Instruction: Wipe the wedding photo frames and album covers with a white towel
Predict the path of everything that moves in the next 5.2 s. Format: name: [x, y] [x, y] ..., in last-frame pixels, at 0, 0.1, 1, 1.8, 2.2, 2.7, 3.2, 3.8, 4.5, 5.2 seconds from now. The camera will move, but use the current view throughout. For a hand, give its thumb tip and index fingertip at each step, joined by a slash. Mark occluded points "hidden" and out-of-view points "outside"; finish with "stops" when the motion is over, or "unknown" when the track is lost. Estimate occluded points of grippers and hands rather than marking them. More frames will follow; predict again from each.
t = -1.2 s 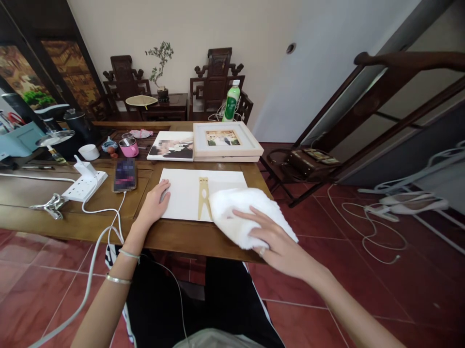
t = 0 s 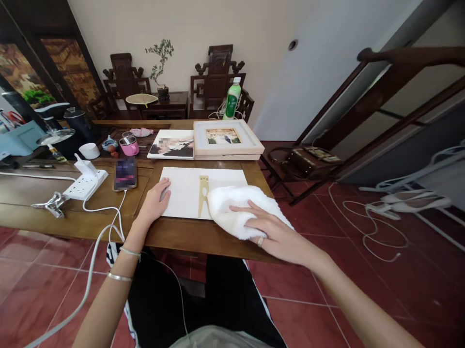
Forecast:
white towel: [244, 211] [241, 200] [227, 207] [216, 211] [210, 181] [209, 194] [206, 180] [201, 212] [190, 190] [200, 171]
left hand: [170, 191]/[173, 183] [170, 191]/[173, 183] [171, 191]/[174, 183] [170, 191]/[173, 183] [170, 191]/[172, 183] [170, 191]/[174, 183] [170, 191]/[173, 183] [169, 193]/[174, 183] [158, 178]/[164, 171] [170, 189]/[173, 184]
right hand: [252, 235]/[244, 241] [244, 220]/[237, 223] [235, 233]/[219, 236] [216, 241]/[199, 237] [207, 198]/[195, 193] [198, 219]/[186, 210] [203, 199]/[191, 192] [196, 244]/[183, 239] [183, 212]/[171, 206] [186, 178]/[178, 178]

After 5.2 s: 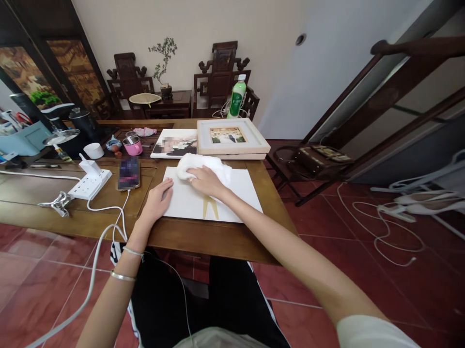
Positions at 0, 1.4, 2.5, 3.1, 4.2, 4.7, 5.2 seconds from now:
white towel: [203, 171] [242, 178] [249, 177] [253, 221] [245, 196] [230, 186] [221, 187]
right hand: [190, 178]/[182, 178] [241, 192]/[233, 192] [246, 190]/[238, 191] [264, 251]/[261, 259] [235, 210]/[226, 211] [214, 203]/[205, 197] [216, 205]/[204, 201]

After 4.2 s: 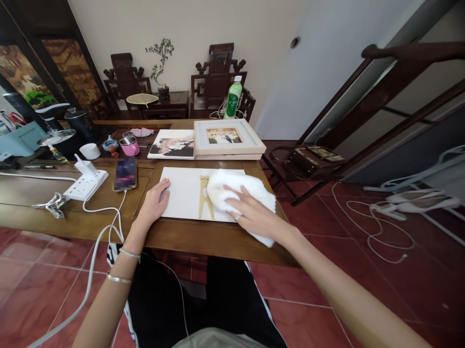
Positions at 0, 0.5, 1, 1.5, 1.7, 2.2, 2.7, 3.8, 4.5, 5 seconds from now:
white towel: [240, 195] [226, 186] [217, 187] [209, 193] [208, 219] [207, 172] [201, 207] [201, 193] [193, 169] [241, 175]
right hand: [231, 210]/[222, 211] [211, 203]/[202, 197] [212, 205]/[201, 201] [197, 215]/[187, 208] [202, 252]/[189, 247] [191, 184]/[185, 179] [194, 233]/[182, 230] [200, 212]/[190, 211] [180, 174]/[176, 175] [229, 185]/[225, 186]

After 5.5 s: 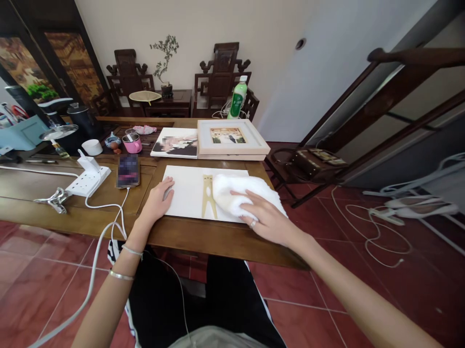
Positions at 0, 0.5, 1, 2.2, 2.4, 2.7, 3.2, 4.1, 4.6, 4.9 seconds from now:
white towel: [246, 197] [245, 180] [245, 196] [250, 173] [250, 183] [250, 214] [246, 172] [235, 177] [212, 202] [215, 171]
right hand: [241, 214]/[236, 217] [235, 196]/[230, 197] [241, 216]/[237, 219] [238, 184]/[232, 184] [242, 201]/[237, 203] [252, 241]/[250, 248] [235, 184]/[230, 181] [215, 181]/[209, 180] [210, 230]/[199, 227] [200, 185]/[194, 179]

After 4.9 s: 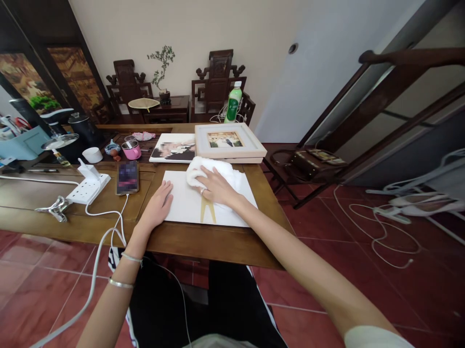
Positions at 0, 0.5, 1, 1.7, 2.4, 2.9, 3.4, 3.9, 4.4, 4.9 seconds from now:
white towel: [213, 176] [210, 215] [204, 182] [206, 182] [201, 203] [183, 175] [234, 178] [241, 194] [238, 177] [244, 205]
right hand: [199, 190]/[193, 184] [200, 244]/[187, 237] [188, 198]/[181, 191] [193, 197]/[188, 192] [200, 224]/[188, 226] [166, 180]/[163, 180] [221, 178]/[217, 175] [234, 204]/[229, 201] [230, 187]/[227, 184] [239, 223]/[234, 222]

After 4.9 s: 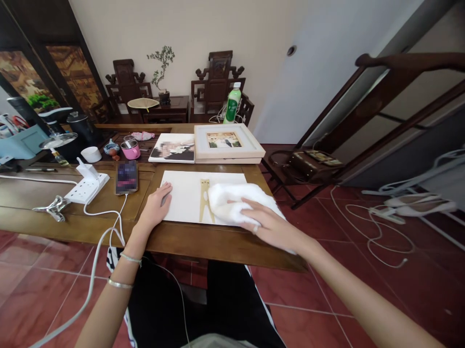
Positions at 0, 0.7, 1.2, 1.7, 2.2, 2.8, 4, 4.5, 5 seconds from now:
white towel: [243, 205] [241, 193] [242, 194] [240, 197] [243, 208] [216, 205] [202, 209] [200, 187] [202, 209]
right hand: [239, 222]/[233, 221] [230, 207]/[225, 206] [233, 203]/[231, 200] [227, 212]/[225, 213] [234, 226]/[231, 229] [204, 225]/[194, 224] [202, 234]/[190, 234] [189, 206]/[181, 200] [209, 236]/[196, 240]

